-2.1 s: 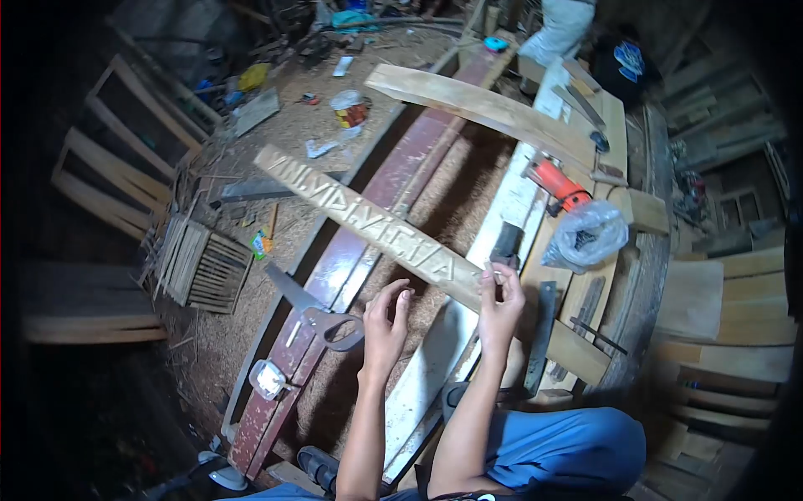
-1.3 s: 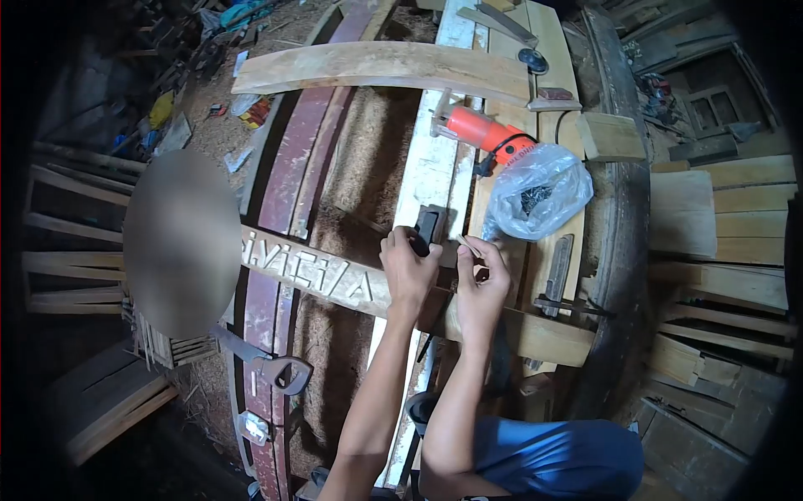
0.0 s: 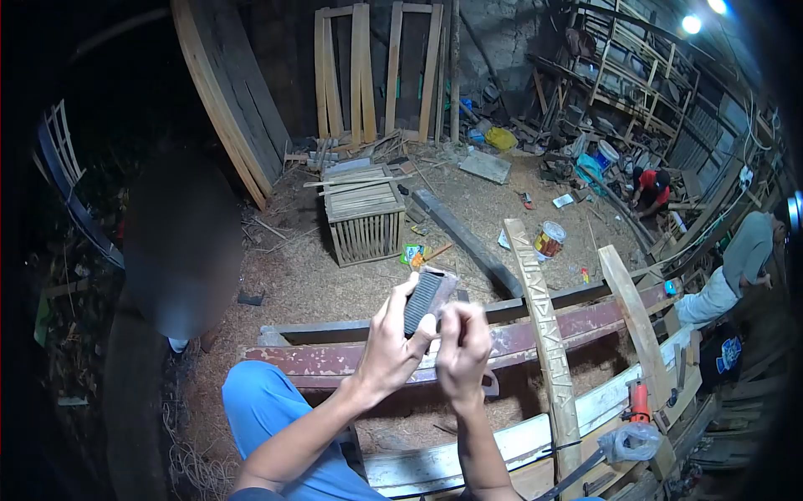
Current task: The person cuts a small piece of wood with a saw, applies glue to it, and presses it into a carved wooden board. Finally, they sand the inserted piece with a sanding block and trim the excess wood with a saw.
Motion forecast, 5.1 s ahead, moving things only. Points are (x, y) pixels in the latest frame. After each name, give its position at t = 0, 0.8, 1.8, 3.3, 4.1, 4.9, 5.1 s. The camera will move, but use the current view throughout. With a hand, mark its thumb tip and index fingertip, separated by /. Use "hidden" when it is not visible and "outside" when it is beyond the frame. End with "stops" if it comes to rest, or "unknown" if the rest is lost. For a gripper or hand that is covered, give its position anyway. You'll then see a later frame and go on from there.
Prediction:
dark sanding block with sandpaper: (428, 301) (467, 317) (477, 331) (493, 337) (488, 335) (478, 337) (482, 339)
left hand: (441, 315)/(414, 275) (478, 327)/(450, 292) (491, 340)/(464, 302) (508, 354)/(473, 302) (504, 347)/(475, 306) (492, 348)/(461, 308) (497, 352)/(463, 311)
right hand: (450, 306)/(451, 307) (485, 316)/(484, 315) (492, 336)/(489, 338) (508, 342)/(503, 342) (508, 339)/(505, 341) (496, 338)/(497, 338) (502, 333)/(503, 334)

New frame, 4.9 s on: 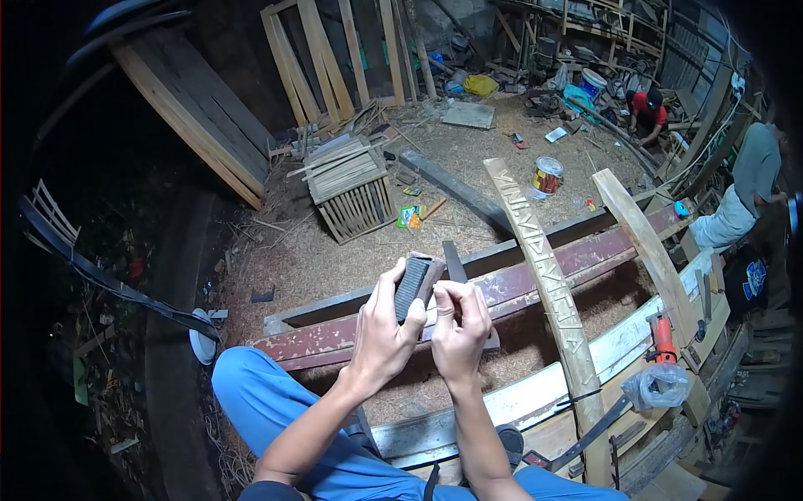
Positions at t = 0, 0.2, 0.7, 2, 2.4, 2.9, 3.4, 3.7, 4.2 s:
dark sanding block with sandpaper: (417, 287) (420, 289) (420, 287) (414, 282) (410, 284) (407, 285) (411, 283) (413, 291) (389, 292)
left hand: (428, 297)/(397, 258) (433, 301)/(398, 261) (430, 297)/(396, 251) (428, 300)/(394, 247) (424, 302)/(388, 257) (428, 306)/(390, 256) (427, 299)/(393, 255) (430, 309)/(397, 264) (397, 310)/(375, 257)
right hand: (436, 285)/(440, 286) (444, 279)/(446, 279) (443, 273)/(443, 274) (431, 295)/(430, 297) (434, 274)/(435, 276) (426, 289)/(424, 293) (430, 291)/(427, 292) (437, 279)/(434, 282) (475, 296)/(468, 301)

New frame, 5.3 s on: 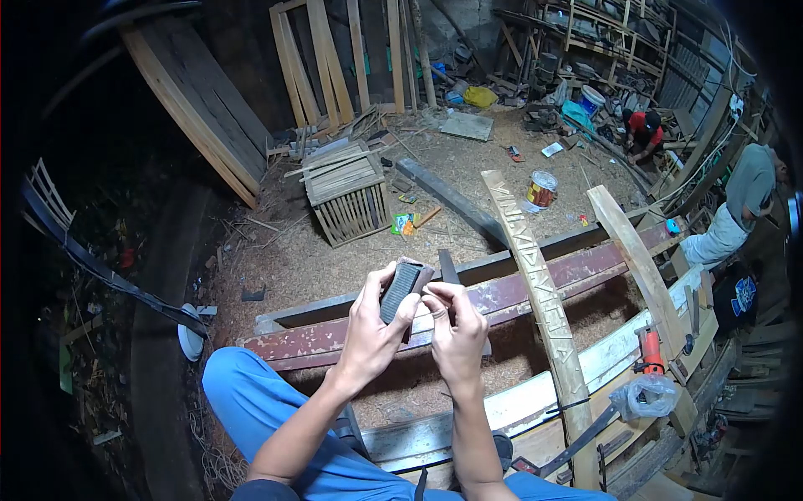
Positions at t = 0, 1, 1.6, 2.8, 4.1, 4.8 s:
dark sanding block with sandpaper: (404, 292) (432, 295) (422, 281) (415, 266) (413, 266) (422, 265)
left hand: (422, 296)/(395, 263) (434, 287)/(435, 269) (435, 289)/(421, 252) (414, 254)/(405, 235) (402, 241)/(409, 230) (412, 248)/(419, 233)
right hand: (426, 294)/(432, 283) (444, 311)/(448, 305) (441, 281)/(443, 275) (429, 271)/(433, 266) (440, 253)/(447, 254) (441, 262)/(446, 261)

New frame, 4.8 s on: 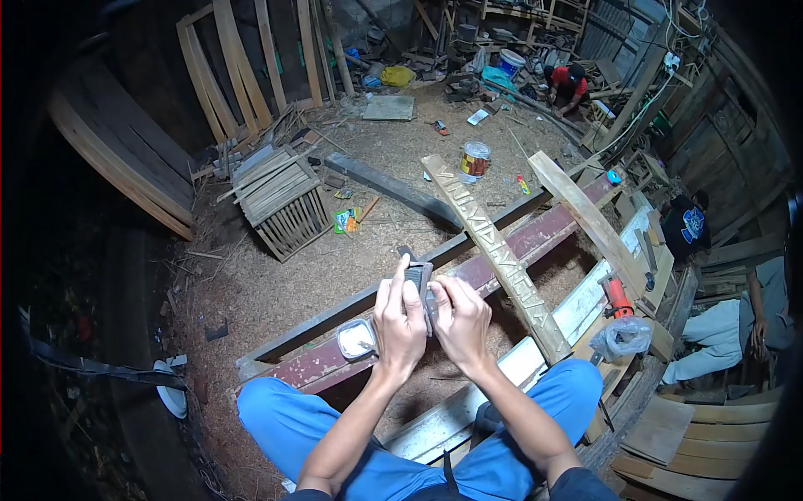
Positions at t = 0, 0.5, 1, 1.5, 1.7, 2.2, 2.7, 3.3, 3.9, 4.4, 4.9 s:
dark sanding block with sandpaper: (418, 291) (420, 292) (416, 296) (418, 299) (416, 298) (419, 297) (417, 296) (409, 312) stops
small pale wood piece: hidden hidden hidden hidden hidden hidden hidden (452, 295) (452, 312) (427, 305) hidden
left hand: (407, 279)/(404, 258) (411, 283)/(408, 262) (410, 288)/(403, 261) (412, 291)/(404, 265) (409, 293)/(402, 265) (409, 290)/(404, 265) (406, 293)/(403, 274) (405, 307)/(401, 271) (402, 314)/(398, 275) (398, 305)/(397, 273) (402, 301)/(396, 277)
right hand: (435, 284)/(438, 280) (440, 280)/(439, 278) (438, 280)/(435, 279) (438, 284)/(436, 284) (434, 298)/(433, 298) (436, 291)/(435, 290) (434, 293)/(435, 292) (458, 294)/(451, 285) (451, 315)/(444, 300) (432, 314)/(431, 303) (436, 301)/(430, 289)

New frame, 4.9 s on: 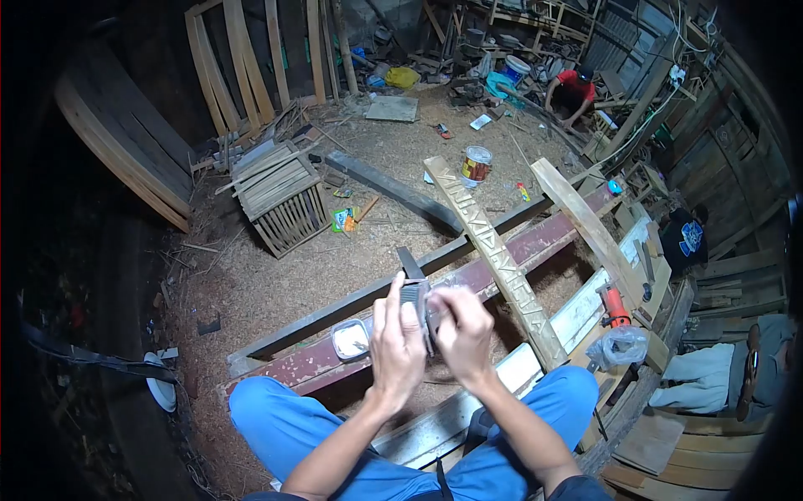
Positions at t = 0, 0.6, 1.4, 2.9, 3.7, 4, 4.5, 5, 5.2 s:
dark sanding block with sandpaper: (414, 311) (416, 308) (421, 311) (415, 308) (421, 305) (417, 305) (424, 308) (407, 291) (416, 300)
small pale wood piece: hidden hidden hidden (447, 307) (446, 291) (433, 297) (439, 298) (447, 300) (456, 299)
left hand: (405, 301)/(399, 276) (402, 293)/(401, 275) (405, 297)/(406, 274) (398, 306)/(402, 269) (422, 299)/(404, 264) (416, 297)/(401, 272) (420, 300)/(406, 274) (410, 280)/(390, 247) (427, 301)/(404, 259)
right hand: (440, 302)/(434, 290) (442, 300)/(438, 293) (438, 317)/(435, 312) (448, 315)/(451, 298) (448, 293)/(446, 284) (440, 300)/(439, 295) (451, 290)/(448, 285) (454, 295)/(447, 281) (466, 296)/(454, 278)

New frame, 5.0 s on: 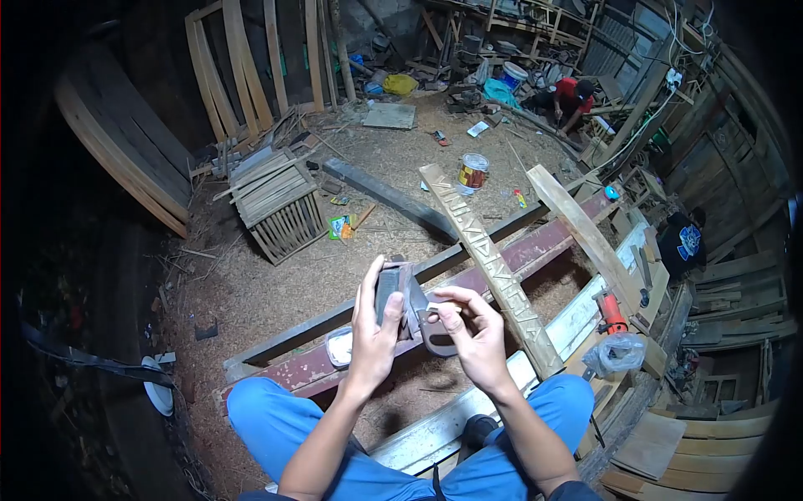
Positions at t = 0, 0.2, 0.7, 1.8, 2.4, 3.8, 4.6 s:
dark sanding block with sandpaper: (395, 301) (403, 309) (405, 314) (401, 313) (409, 308) (571, 339) (573, 332)
small pale wood piece: (434, 309) (444, 309) (435, 311) (429, 312) (450, 317) (589, 353) (587, 355)
left hand: (397, 290)/(379, 257) (414, 310)/(392, 269) (414, 315)/(393, 273) (412, 313)/(390, 272) (419, 306)/(404, 265) (576, 343)/(569, 311) (574, 338)/(574, 320)
right hand: (441, 305)/(435, 290) (454, 306)/(442, 288) (444, 310)/(429, 295) (440, 312)/(436, 302) (461, 315)/(461, 309) (590, 354)/(588, 343) (586, 354)/(589, 344)

